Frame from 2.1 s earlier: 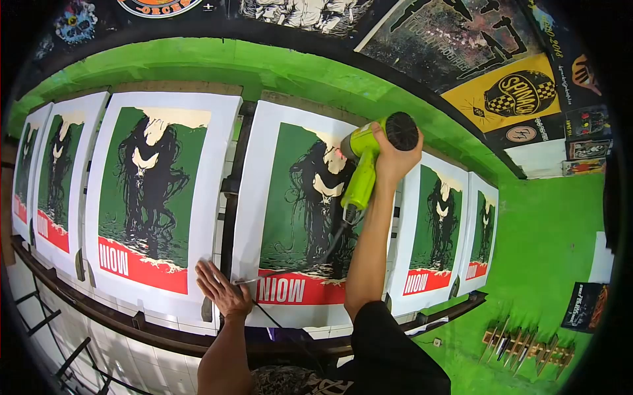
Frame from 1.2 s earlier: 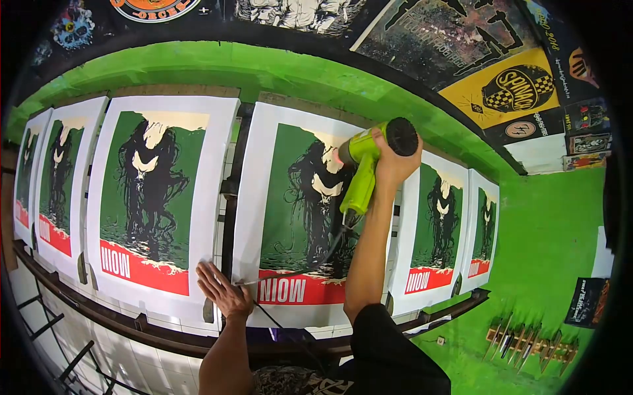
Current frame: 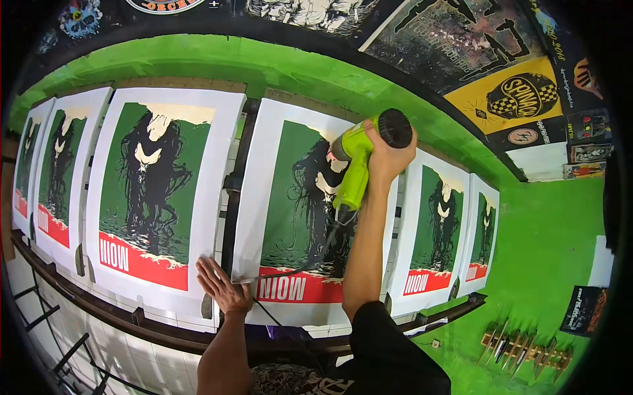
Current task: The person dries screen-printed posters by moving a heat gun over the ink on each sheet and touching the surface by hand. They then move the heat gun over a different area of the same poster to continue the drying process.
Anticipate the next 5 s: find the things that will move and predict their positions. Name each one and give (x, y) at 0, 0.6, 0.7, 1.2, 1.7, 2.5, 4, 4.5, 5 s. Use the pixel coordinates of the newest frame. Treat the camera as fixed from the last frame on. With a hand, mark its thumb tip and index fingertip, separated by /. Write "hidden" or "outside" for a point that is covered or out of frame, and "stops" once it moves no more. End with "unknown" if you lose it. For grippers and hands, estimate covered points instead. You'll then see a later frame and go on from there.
lime-green corded heat gun: (361, 148) (358, 162) (354, 163) (356, 166) (358, 170) (364, 195) (365, 191) stops
right hand: (369, 120)/(395, 118) (363, 136)/(390, 130) (360, 135)/(389, 129) (363, 138)/(393, 133) (362, 142)/(392, 138) (369, 171)/(399, 165) (367, 163)/(394, 155) stops

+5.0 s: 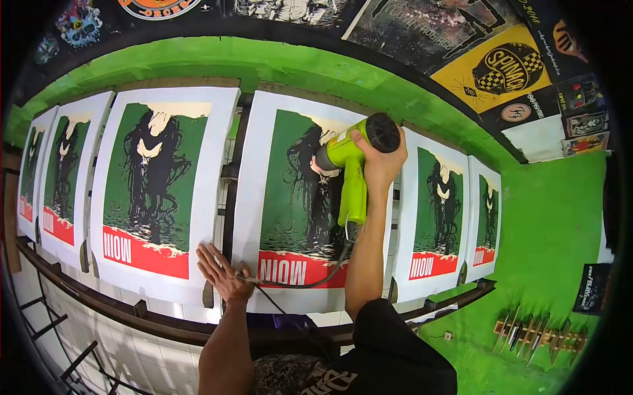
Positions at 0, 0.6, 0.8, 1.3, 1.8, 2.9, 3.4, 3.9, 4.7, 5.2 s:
lime-green corded heat gun: (354, 157) (356, 153) (353, 152) (348, 147) (344, 144) (346, 149) (351, 155) (353, 158) (342, 140) (342, 118)
right hand: (352, 130)/(378, 122) (358, 124)/(382, 119) (354, 124)/(380, 118) (349, 119)/(374, 113) (343, 116)/(370, 109) (345, 122)/(371, 114) (351, 130)/(378, 123) (354, 133)/(381, 127) (341, 112)/(366, 104) (341, 90)/(366, 85)

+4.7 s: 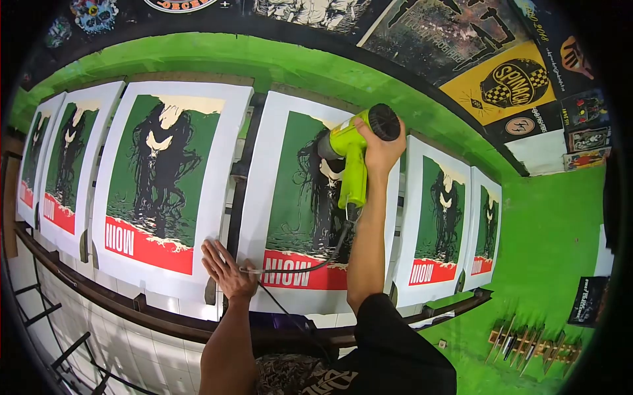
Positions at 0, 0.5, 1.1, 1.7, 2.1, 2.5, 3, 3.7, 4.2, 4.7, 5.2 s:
lime-green corded heat gun: (355, 145) (356, 124) (351, 122) (350, 120) (349, 121) (346, 121) (343, 124) (338, 129) (334, 133) (329, 137) (323, 142)
right hand: (355, 118)/(380, 112) (356, 96)/(381, 93) (355, 94)/(378, 91) (352, 93)/(376, 89) (351, 94)/(375, 90) (347, 95)/(374, 90) (343, 99)/(370, 92) unknown

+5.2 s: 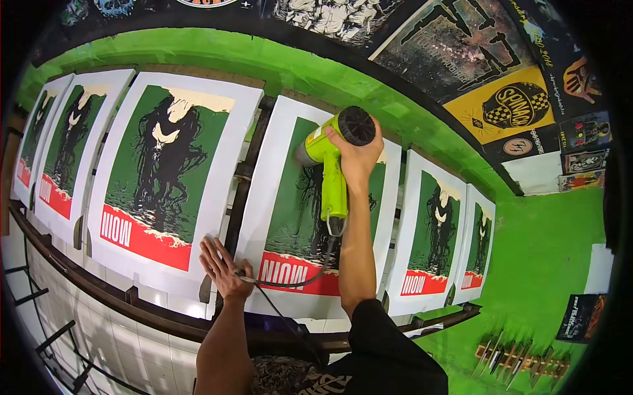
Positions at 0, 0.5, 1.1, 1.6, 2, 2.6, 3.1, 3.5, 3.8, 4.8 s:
lime-green corded heat gun: (332, 150) (339, 152) (353, 156) (360, 151) (363, 145) (366, 138) (365, 133) (364, 134) (363, 132) (359, 133)
right hand: (325, 130)/(352, 115) (333, 130)/(361, 118) (353, 132)/(379, 125) (365, 124)/(389, 121) (370, 120)/(392, 119) (374, 113)/(393, 112) (376, 108)/(396, 110) (372, 110)/(392, 110) (371, 108)/(392, 108) (365, 108)/(389, 110)

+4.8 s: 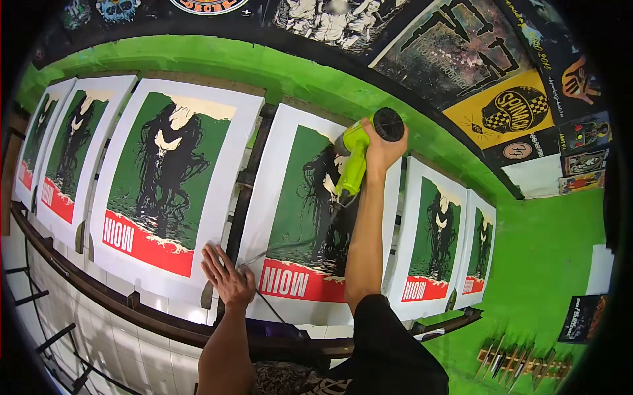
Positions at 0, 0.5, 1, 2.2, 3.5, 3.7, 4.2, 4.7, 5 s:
lime-green corded heat gun: (359, 141) (358, 146) (358, 150) (356, 155) (358, 154) (357, 153) (360, 151) (359, 157) (358, 157)
right hand: (365, 117)/(389, 118) (366, 120)/(389, 121) (362, 125)/(389, 123) (365, 130)/(390, 128) (365, 130)/(388, 128) (363, 129)/(390, 127) (369, 125)/(390, 124) (368, 132)/(389, 131) (368, 133)/(391, 131)

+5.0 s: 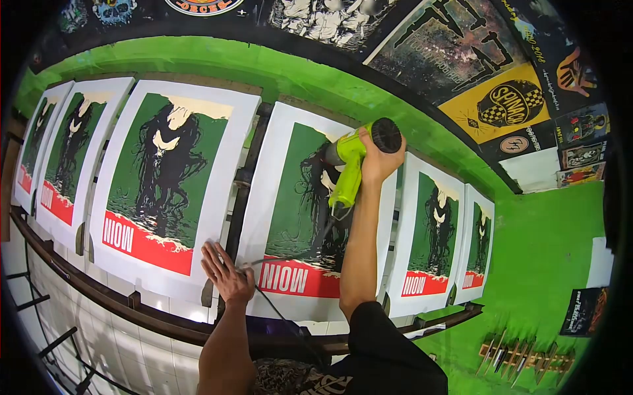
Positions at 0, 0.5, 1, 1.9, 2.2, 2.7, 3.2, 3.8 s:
lime-green corded heat gun: (354, 152) (353, 155) (354, 159) (354, 166) (353, 163) (348, 160) (343, 156) hidden
right hand: (364, 128)/(386, 126) (361, 130)/(385, 128) (361, 135)/(385, 131) (361, 141)/(384, 135) (360, 137)/(384, 133) (353, 134)/(380, 129) (349, 131)/(374, 125) unknown

